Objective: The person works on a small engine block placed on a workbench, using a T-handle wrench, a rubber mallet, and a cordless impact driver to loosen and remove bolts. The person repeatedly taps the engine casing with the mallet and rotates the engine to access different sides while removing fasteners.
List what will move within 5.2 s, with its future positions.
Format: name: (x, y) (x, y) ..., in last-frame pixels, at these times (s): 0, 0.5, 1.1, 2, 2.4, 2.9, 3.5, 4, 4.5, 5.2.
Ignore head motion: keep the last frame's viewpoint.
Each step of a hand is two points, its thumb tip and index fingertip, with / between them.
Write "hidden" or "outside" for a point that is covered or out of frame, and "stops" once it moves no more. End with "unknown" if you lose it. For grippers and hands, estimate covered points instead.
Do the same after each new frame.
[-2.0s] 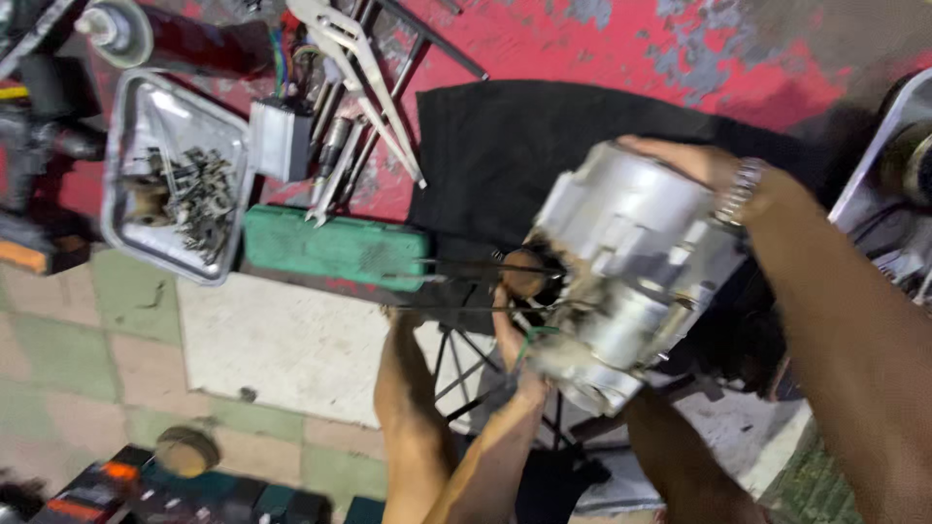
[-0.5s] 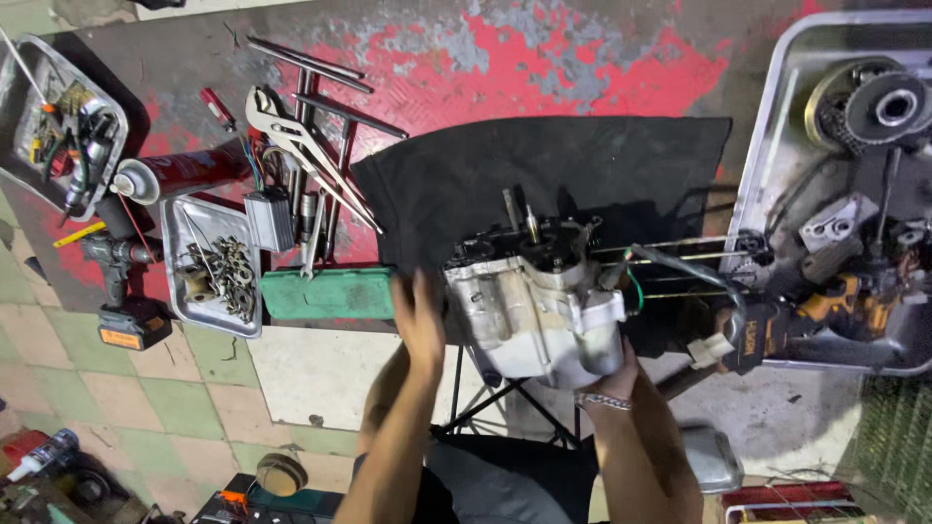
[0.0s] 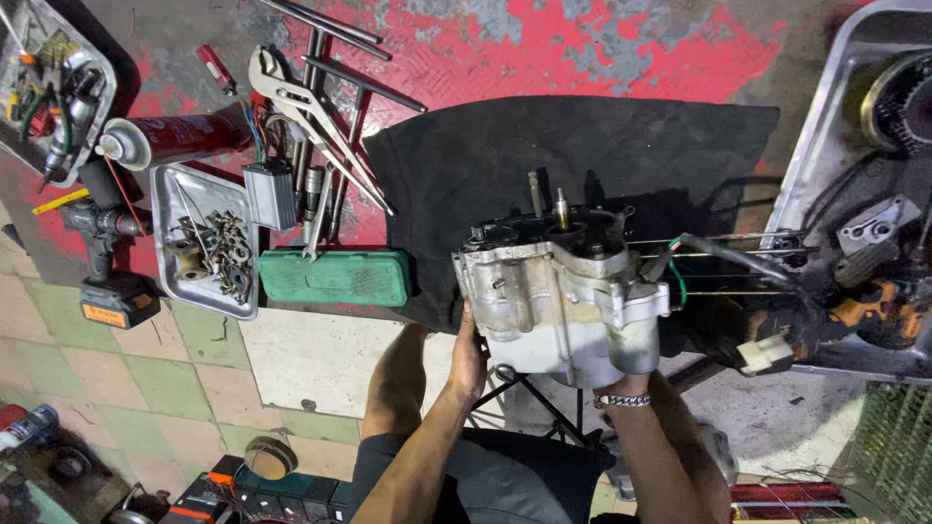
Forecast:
silver engine block: (561, 298) (567, 269) (562, 248) (583, 189) (553, 195) (551, 201) (566, 223) (578, 226) stops
finned silver regulator box with wires: (269, 195) (269, 195) (269, 195) (269, 195) (269, 195) (218, 173) (544, 255) (545, 234) (547, 213) hidden
left hand: (464, 305)/(490, 297) (476, 309)/(473, 279) (458, 302)/(467, 273) (454, 214)/(488, 184) (247, 115)/(183, 113) (242, 173)/(182, 158) (534, 265)/(515, 234) (561, 222)/(532, 177) (549, 222)/(523, 187) (549, 202)/(521, 157)
right hand: (639, 312)/(610, 295) (648, 317)/(612, 299) (653, 311)/(593, 288) (650, 290)/(628, 233) (627, 287)/(595, 251) (617, 293)/(586, 255) (631, 302)/(601, 260) (635, 308)/(609, 263) (631, 307)/(606, 266) (648, 306)/(613, 254)

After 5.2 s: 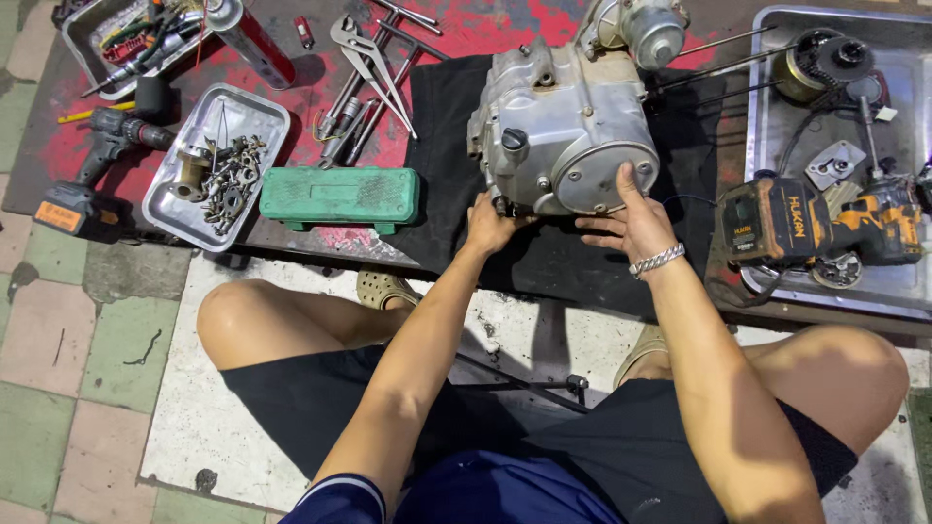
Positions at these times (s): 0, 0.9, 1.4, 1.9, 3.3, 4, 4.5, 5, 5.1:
silver engine block: (565, 128) (565, 123) (566, 125) (570, 112) (560, 101) (545, 87) stops
finned silver regulator box with wires: hidden (555, 225) (548, 214) (541, 202) (528, 181) stops
left hand: (533, 220)/(511, 189) (560, 240)/(530, 209) (532, 218)/(505, 181) (528, 214)/(498, 172) (480, 109)/(499, 133) (408, 232)/(477, 223) (387, 244)/(374, 223) (408, 275)/(393, 257) (416, 265)/(417, 252)
right hand: (628, 165)/(592, 197) (626, 165)/(601, 194) (628, 166)/(603, 197) (619, 208)/(667, 158) (644, 117)/(611, 149) (462, 325)/(451, 282) (452, 304)/(410, 295) (461, 300)/(460, 289) (458, 300)/(456, 290)

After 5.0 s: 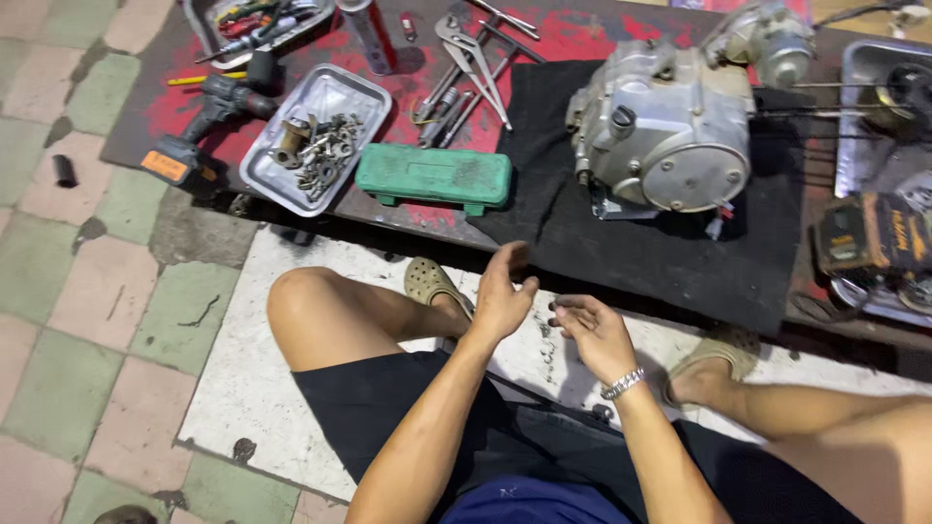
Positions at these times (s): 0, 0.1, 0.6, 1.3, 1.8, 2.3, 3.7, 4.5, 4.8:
T-handle socket wrench: (460, 70) (460, 70) (460, 70) (458, 105) (432, 103) (371, 106) (712, 246) (702, 253) (716, 252)
left hand: (534, 268)/(523, 249) (540, 262)/(538, 252) (463, 198)/(449, 191) (439, 130)/(433, 118) (430, 130)/(422, 129) (339, 108)/(337, 110) (745, 280)/(733, 249) (868, 399)/(836, 386) (858, 342)/(822, 372)
right hand: (560, 310)/(557, 301) (556, 309)/(552, 302) (492, 230)/(498, 216) (430, 158)/(438, 142) (437, 153)/(447, 125) (440, 166)/(467, 129) (706, 303)/(683, 308) (678, 317)/(662, 315) (706, 316)/(692, 303)

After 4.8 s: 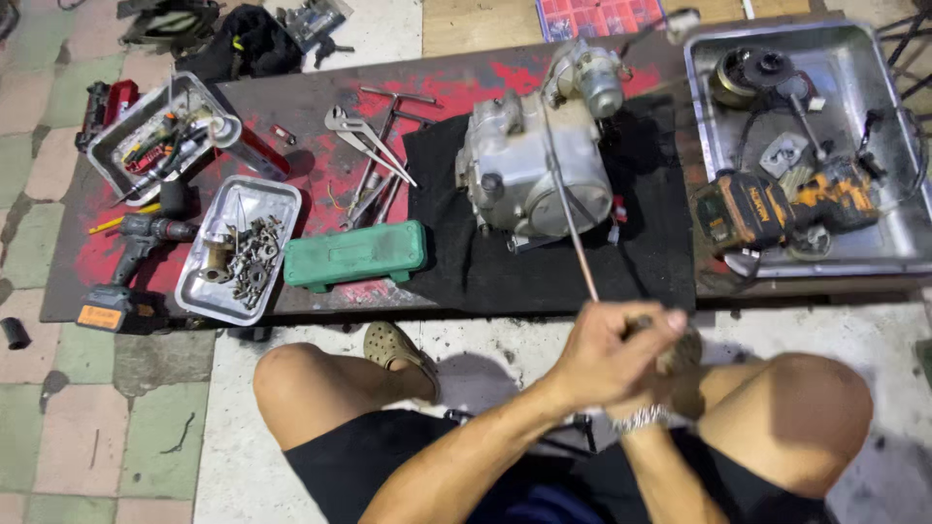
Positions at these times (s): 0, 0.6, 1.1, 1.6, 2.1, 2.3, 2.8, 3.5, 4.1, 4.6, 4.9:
T-handle socket wrench: (580, 259) (570, 274) (575, 261) (576, 269) (569, 267) (564, 273) (561, 262) (557, 261) (558, 259) (554, 255) (562, 255)
left hand: (682, 321)/(673, 350) (518, 352)/(527, 344) (542, 257)/(549, 265) (571, 230)/(581, 231) (569, 229)/(574, 226) (574, 233)/(568, 242) (557, 195)/(546, 179) (562, 177)/(543, 165) stops
right hand: (594, 317)/(583, 306) (607, 306)/(569, 294) (575, 274)/(569, 281) (589, 291)/(560, 300) (585, 290)/(552, 294) (561, 296)/(553, 305) (568, 290)/(557, 295) (565, 279)/(552, 288) (568, 287)/(550, 283) (578, 278)/(556, 275) (572, 271)/(547, 268)

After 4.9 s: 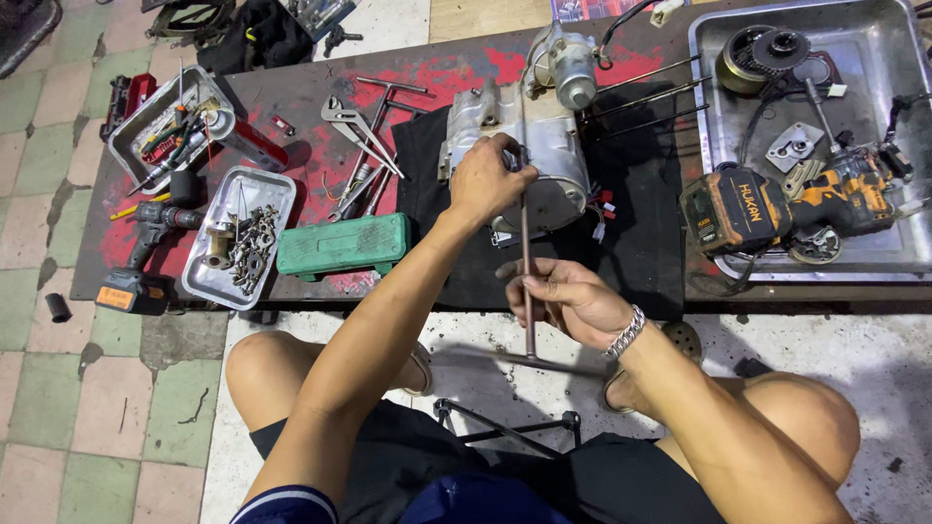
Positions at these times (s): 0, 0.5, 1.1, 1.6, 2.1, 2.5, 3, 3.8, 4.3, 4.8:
T-handle socket wrench: (527, 259) (527, 261) (501, 304) (432, 353) (453, 350) (467, 326) (424, 311) (544, 335) (585, 346) (559, 335)
long engine bolt: hidden hidden (514, 138) (276, 244) (375, 304) (471, 363) hidden hidden hidden hidden
left hand: (533, 172)/(515, 155) (530, 169)/(514, 151) (517, 180)/(502, 178) (295, 250)/(293, 247) (257, 264)/(246, 262) (475, 337)/(483, 340) (430, 320)/(441, 326) (556, 381)/(552, 382) (597, 383)/(590, 390) (556, 359)/(556, 362)
right hand: (529, 281)/(506, 276) (527, 281)/(507, 278) (493, 337)/(483, 336) (452, 390)/(450, 387) (472, 407)/(475, 372) (469, 394)/(479, 358) (422, 376)/(436, 338) (546, 413)/(549, 382) (576, 409)/(575, 386) (541, 391)/(553, 364)

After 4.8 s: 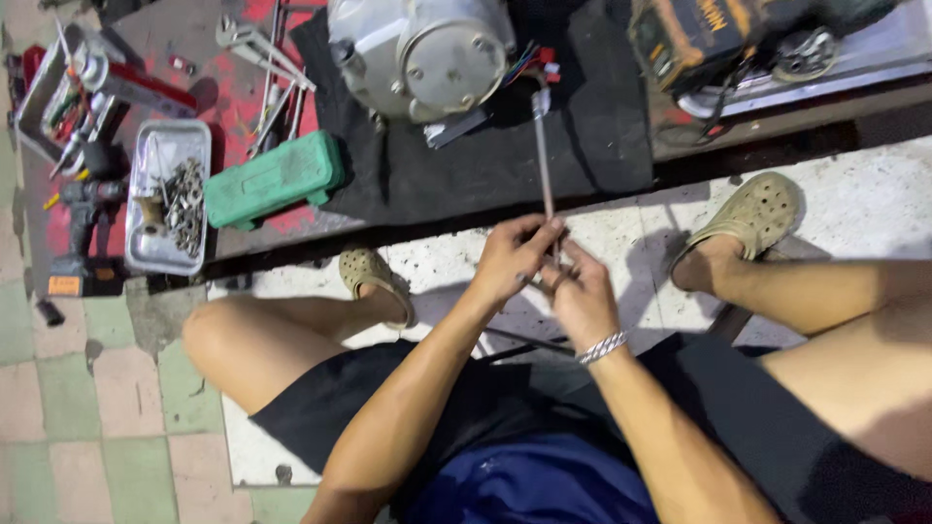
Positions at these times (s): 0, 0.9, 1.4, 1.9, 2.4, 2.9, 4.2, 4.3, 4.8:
T-handle socket wrench: (549, 196) (518, 228) (513, 245) (507, 247) (481, 243) (466, 254) (349, 216) (320, 210) (232, 104)
left hand: (553, 225)/(556, 229) (425, 132)/(478, 123) (511, 234)/(525, 249) (508, 255)/(520, 262) (484, 257)/(498, 257) (466, 280)/(485, 265) (357, 248)/(373, 238) (338, 237)/(358, 235) (257, 141)/(240, 130)
right hand: (543, 266)/(552, 233) (515, 286)/(514, 270) (510, 301)/(485, 300) (510, 309)/(490, 293) (496, 315)/(480, 305) (495, 314)/(476, 310) (389, 251)/(388, 249) (364, 261)/(367, 254) (439, 362)/(458, 341)

